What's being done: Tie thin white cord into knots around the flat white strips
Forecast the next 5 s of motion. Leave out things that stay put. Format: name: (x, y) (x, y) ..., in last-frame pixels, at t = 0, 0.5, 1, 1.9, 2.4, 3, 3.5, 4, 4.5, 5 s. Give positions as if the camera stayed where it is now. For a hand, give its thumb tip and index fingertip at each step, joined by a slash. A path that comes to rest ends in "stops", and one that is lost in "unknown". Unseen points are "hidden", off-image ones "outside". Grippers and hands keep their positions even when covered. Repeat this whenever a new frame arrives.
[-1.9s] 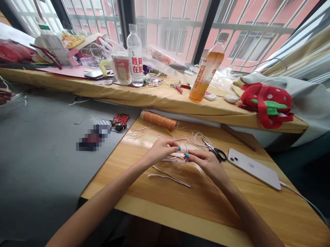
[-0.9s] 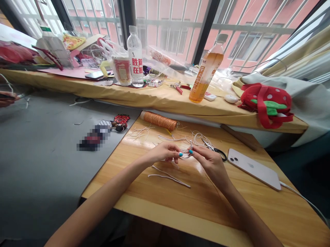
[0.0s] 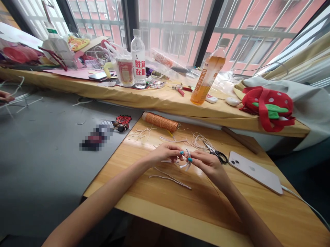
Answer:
bundle of white strips tied with thin cord: (186, 158) (186, 154) (186, 153) (186, 152) (190, 154) (190, 153) (190, 153) (186, 156) (189, 152) (187, 151)
left hand: (185, 153)/(186, 157) (180, 149)/(186, 149) (180, 144)/(184, 145) (182, 149)/(185, 148) (186, 155)/(184, 141) (186, 157)/(187, 151) (186, 158)/(191, 148) (184, 150)/(185, 151) (181, 147)/(185, 144) (179, 144)/(184, 144)
right hand: (190, 159)/(182, 155) (191, 157)/(183, 152) (191, 155)/(184, 151) (192, 154)/(186, 148) (195, 152)/(190, 145) (194, 155)/(188, 148) (194, 156)/(187, 149) (190, 159)/(181, 153) (192, 154)/(186, 149) (190, 154)/(184, 147)

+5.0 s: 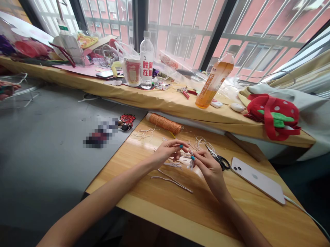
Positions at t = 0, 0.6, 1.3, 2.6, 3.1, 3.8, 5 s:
left hand: (184, 147)/(188, 147) (186, 148)/(185, 143) (184, 152)/(189, 151) (187, 154)/(188, 151) (189, 157)/(193, 156) (190, 157)/(192, 162) (191, 162)/(189, 161)
right hand: (194, 158)/(187, 151) (193, 157)/(187, 152) (193, 157)/(188, 152) (191, 160)/(187, 149) (192, 162)/(187, 151) (197, 166)/(184, 163) (189, 161)/(193, 149)

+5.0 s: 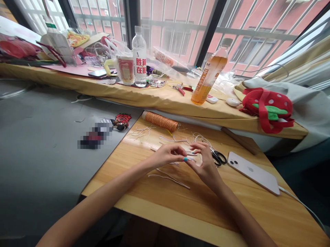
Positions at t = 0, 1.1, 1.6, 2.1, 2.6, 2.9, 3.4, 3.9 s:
bundle of white strips tied with thin cord: (186, 156) (172, 150) (172, 150) (171, 149) (166, 147) (167, 147) (176, 149) (182, 149)
left hand: (187, 159)/(185, 158) (179, 144)/(177, 146) (177, 145)/(175, 145) (174, 145)/(173, 144) (172, 141)/(168, 141) (173, 137)/(169, 141) (176, 143)/(174, 142) (179, 149)/(180, 144)
right hand: (186, 158)/(189, 145) (179, 163)/(180, 171) (184, 162)/(182, 168) (186, 162)/(183, 171) (185, 158)/(186, 169) (189, 156)/(191, 167) (186, 161)/(183, 144) (187, 153)/(183, 158)

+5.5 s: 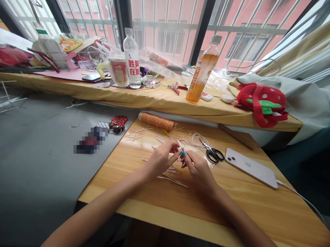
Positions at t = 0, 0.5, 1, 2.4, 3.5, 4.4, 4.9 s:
left hand: (180, 153)/(180, 149) (180, 154)/(181, 152) (179, 156)/(180, 154) (171, 154)/(180, 152) (174, 153)/(181, 154) (178, 146)/(181, 148) (178, 148)/(178, 151)
right hand: (184, 154)/(182, 162) (184, 156)/(183, 166) (182, 157)/(183, 167) (189, 149)/(191, 154) (192, 144)/(187, 145) (185, 152)/(180, 149) (182, 153)/(178, 154)

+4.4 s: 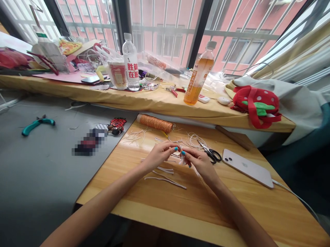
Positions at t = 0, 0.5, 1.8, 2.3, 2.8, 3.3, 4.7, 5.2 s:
left hand: (176, 147)/(179, 149) (176, 149)/(176, 152) (176, 147)/(175, 153) (177, 150)/(176, 155) (174, 158)/(176, 159) (174, 157)/(178, 159) (176, 158)/(181, 160) (168, 159)/(173, 159)
right hand: (183, 152)/(178, 150) (180, 154)/(176, 155) (177, 155)/(175, 155) (182, 152)/(178, 155) (183, 149)/(184, 158) (185, 150)/(190, 159) (191, 147)/(191, 155) (186, 150)/(189, 154)

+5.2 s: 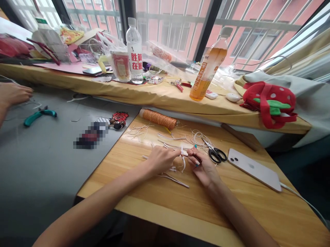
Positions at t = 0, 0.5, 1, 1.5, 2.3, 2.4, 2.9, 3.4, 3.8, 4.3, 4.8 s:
bundle of white strips tied with thin cord: (183, 154) (180, 151) (174, 137) (171, 134) (177, 139) stops
black-handled scissors: (215, 152) (215, 152) (213, 153) (214, 141) (185, 158) (184, 158) (183, 158) (184, 160) (191, 157) (188, 161) (188, 162)
left hand: (171, 157)/(177, 156) (168, 153)/(173, 154) (171, 139)/(174, 142) (174, 137)/(173, 136) (176, 144)/(178, 144) (177, 145)/(179, 145) (178, 146)/(179, 147) (179, 146)/(177, 146) (177, 143)/(177, 142) (177, 144)/(179, 144) (178, 145)/(179, 145)
right hand: (191, 148)/(194, 153) (193, 145)/(192, 155) (215, 155)/(215, 153) (210, 148)/(205, 138) (178, 156)/(177, 157) (178, 157)/(177, 158) (178, 156)/(177, 158) (176, 156)/(177, 160) (181, 154)/(180, 157) (184, 158)/(180, 166) (181, 161)/(186, 170)

